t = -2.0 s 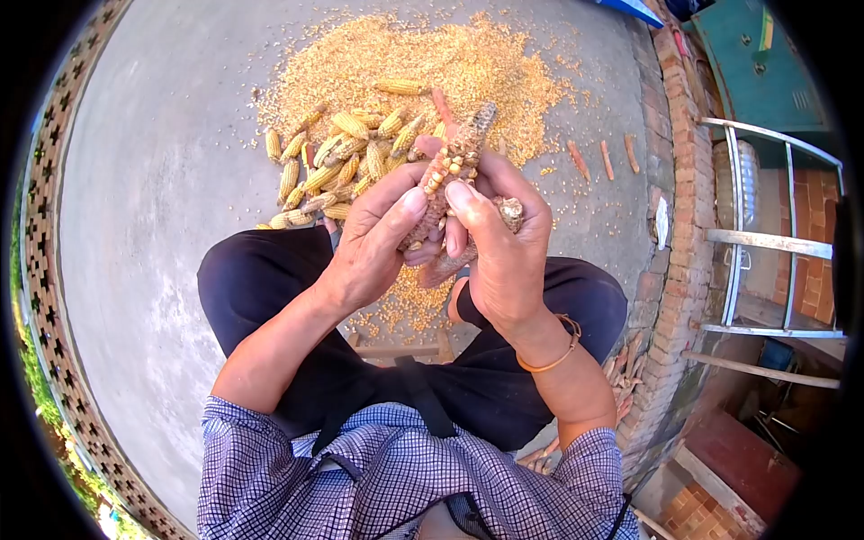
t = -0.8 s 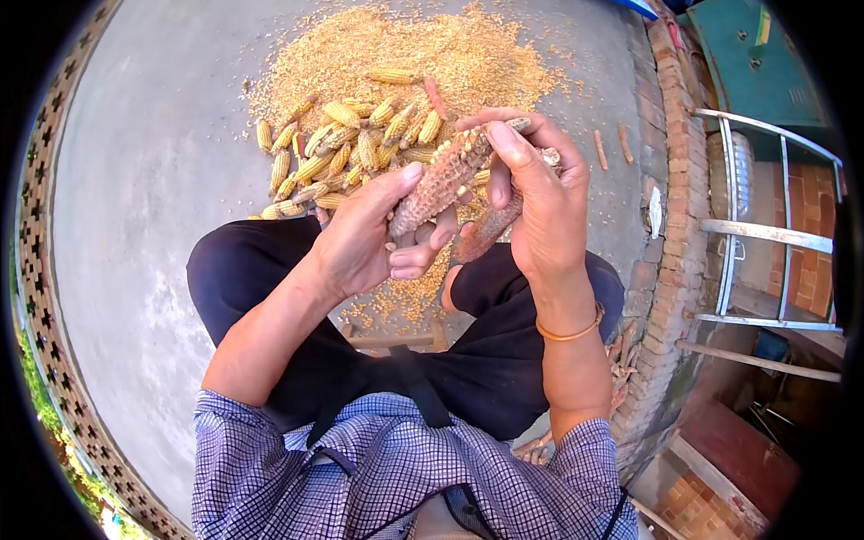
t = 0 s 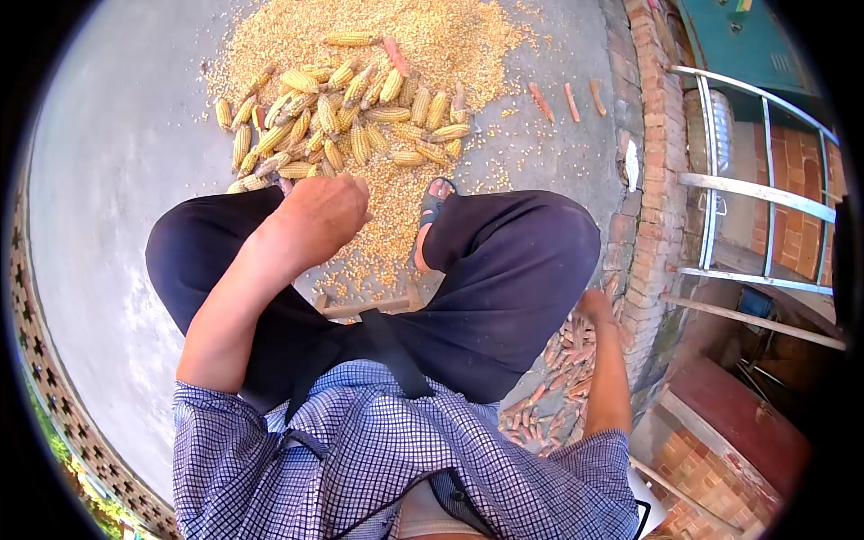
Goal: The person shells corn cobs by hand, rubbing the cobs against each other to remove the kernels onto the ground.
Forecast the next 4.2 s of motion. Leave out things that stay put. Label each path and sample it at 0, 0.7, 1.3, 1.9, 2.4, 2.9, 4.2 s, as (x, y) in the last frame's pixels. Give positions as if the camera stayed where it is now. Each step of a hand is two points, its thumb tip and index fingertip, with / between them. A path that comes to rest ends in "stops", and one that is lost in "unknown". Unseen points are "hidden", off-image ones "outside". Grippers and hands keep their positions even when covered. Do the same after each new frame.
bare reddish corn cob: hidden hidden hidden hidden hidden (451, 122) (384, 114)
short stubby ear of corn: (454, 147) (454, 147) (454, 147) (447, 161) (454, 144) (353, 63) (327, 70)
left hand: (363, 217)/(347, 204) (338, 174)/(333, 147) (345, 187)/(353, 139) (349, 192)/(354, 149) (351, 180)/(362, 135) (352, 86)/(359, 19) (320, 89)/(326, 33)
right hand: (577, 309)/(583, 303) (473, 193)/(479, 180) (448, 166)/(452, 141) (452, 168)/(450, 154) (449, 152)/(457, 140) (367, 95)/(370, 72) (376, 37)/(367, 35)

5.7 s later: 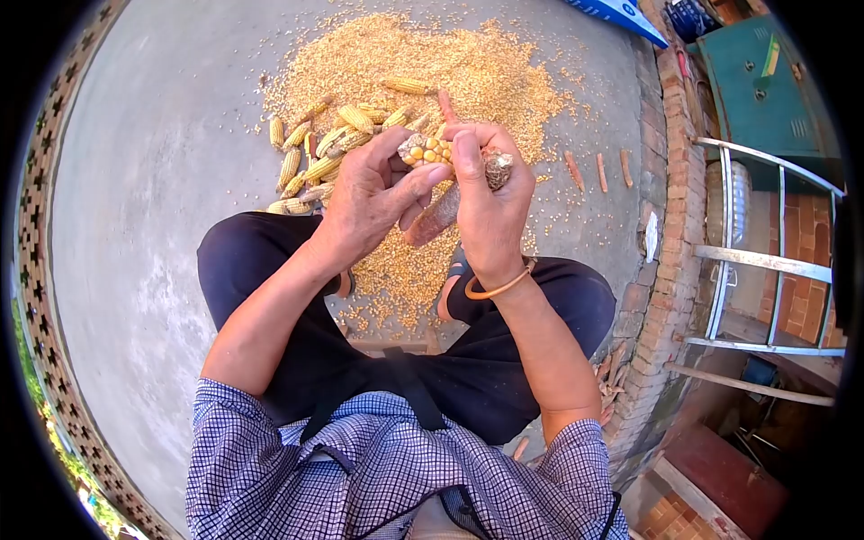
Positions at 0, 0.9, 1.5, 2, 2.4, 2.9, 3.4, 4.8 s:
bare reddish corn cob: (450, 205) (468, 200) (464, 204) (467, 197) (467, 217) (475, 205) (498, 173) (467, 213)
short stubby ear of corn: (427, 151) (434, 156) (449, 157) (450, 161) (458, 177) (453, 159) (449, 168) (450, 155)
left hand: (444, 170)/(429, 162) (445, 177)/(423, 178) (434, 153)/(455, 173) (451, 168)/(448, 176) (468, 196)/(440, 189) (449, 159)/(464, 172) (463, 173)/(469, 144) (436, 141)/(458, 148)
right hand: (455, 137)/(449, 151) (475, 128)/(463, 131) (498, 122)/(466, 132) (492, 125)/(467, 131) (484, 119)/(477, 146) (485, 117)/(465, 137) (467, 125)/(464, 141) (462, 116)/(453, 116)

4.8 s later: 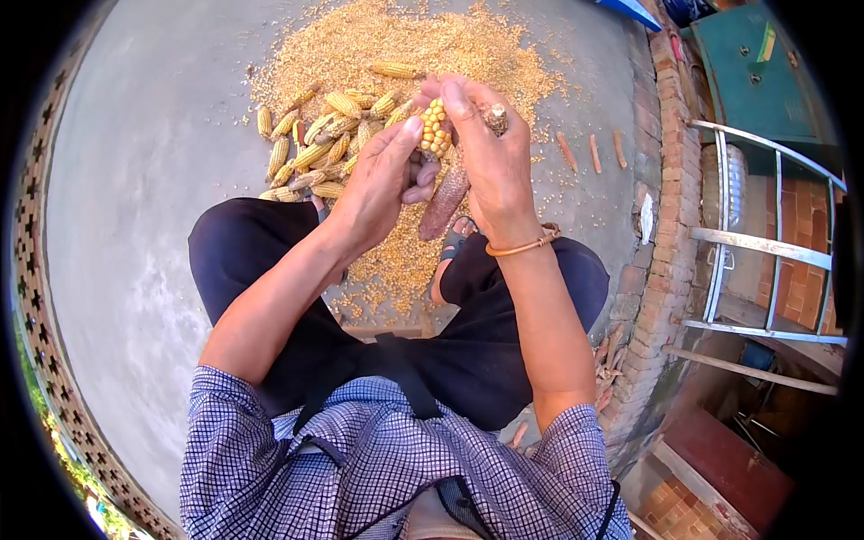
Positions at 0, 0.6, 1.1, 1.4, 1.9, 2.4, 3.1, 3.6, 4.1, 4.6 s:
bare reddish corn cob: (452, 189) (481, 123) (436, 143) (467, 122) (440, 187) (445, 187) (434, 186) (438, 170) (475, 127) (459, 120)
left hand: (418, 117)/(442, 125) (426, 130)/(452, 125) (417, 129)/(432, 123) (427, 130)/(455, 136) (433, 148)/(430, 144) (437, 156)/(436, 123) (419, 147)/(418, 132) (430, 142)/(428, 126) (422, 165)/(425, 130) (409, 170)/(412, 121)
right hand: (443, 89)/(436, 91) (446, 84)/(445, 93) (396, 120)/(419, 101) (431, 95)/(437, 99) (446, 94)/(434, 114) (460, 91)/(453, 119) (436, 92)/(427, 108) (450, 75)/(433, 102) (442, 91)/(436, 102) (427, 89)/(422, 111)

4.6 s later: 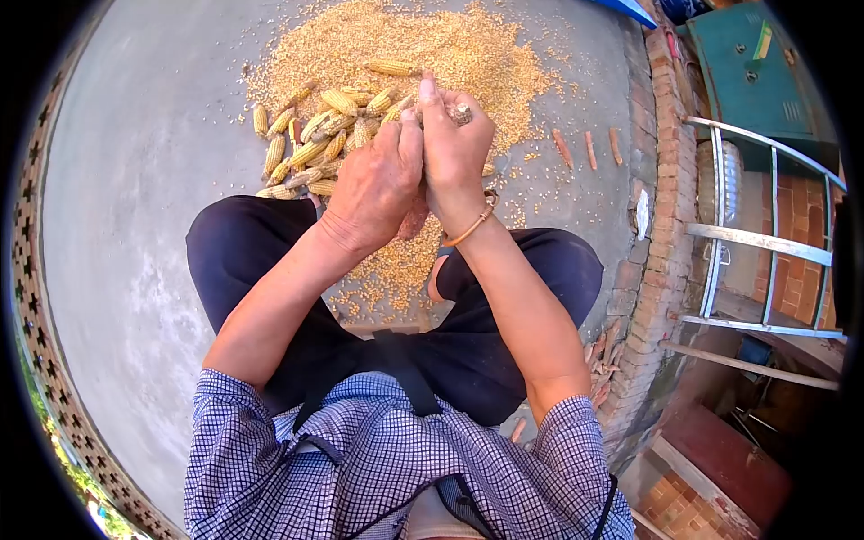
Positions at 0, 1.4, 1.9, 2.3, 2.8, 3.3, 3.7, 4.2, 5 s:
bare reddish corn cob: (458, 116) (460, 173) (445, 184) (440, 189) (441, 191) (450, 186) (455, 179) (444, 183) (621, 230)
short stubby ear of corn: hidden (414, 115) (408, 131) (399, 128) (407, 127) (402, 127) (413, 118) (401, 128) hidden
left hand: (408, 166)/(411, 116) (389, 103)/(417, 119) (394, 107)/(418, 118) (389, 101)/(412, 120) (391, 103)/(409, 123) (377, 102)/(408, 125) (379, 108)/(413, 112) (370, 100)/(395, 125) (356, 158)/(360, 154)
right hand: (426, 85)/(421, 107) (440, 87)/(433, 91) (417, 102)/(421, 116) (411, 113)/(407, 104) (427, 104)/(414, 106) (415, 130)/(410, 105) (438, 112)/(421, 94) (421, 121)/(410, 105) (623, 226)/(622, 228)

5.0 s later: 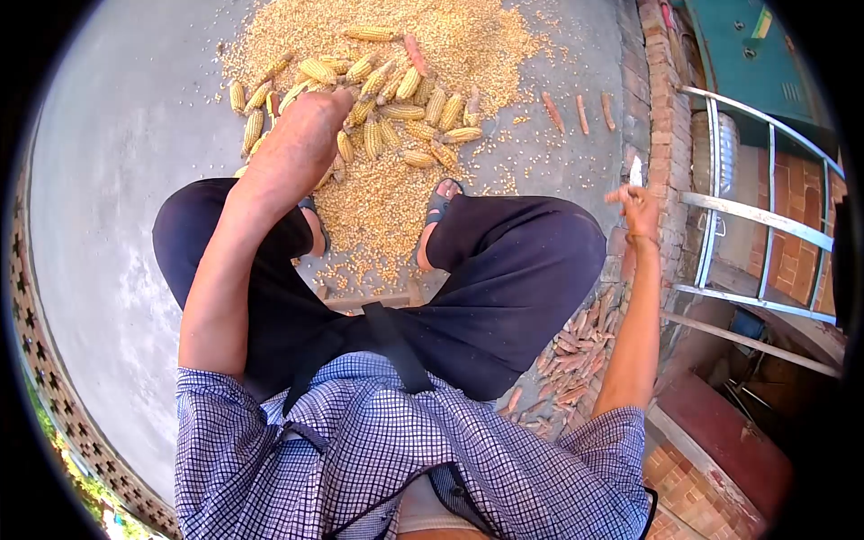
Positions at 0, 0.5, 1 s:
left hand: (330, 123)/(335, 119) (366, 116)/(373, 74) (370, 152)/(374, 115)
right hand: (619, 191)/(618, 193) (574, 348)/(581, 351) (467, 174)/(477, 164)

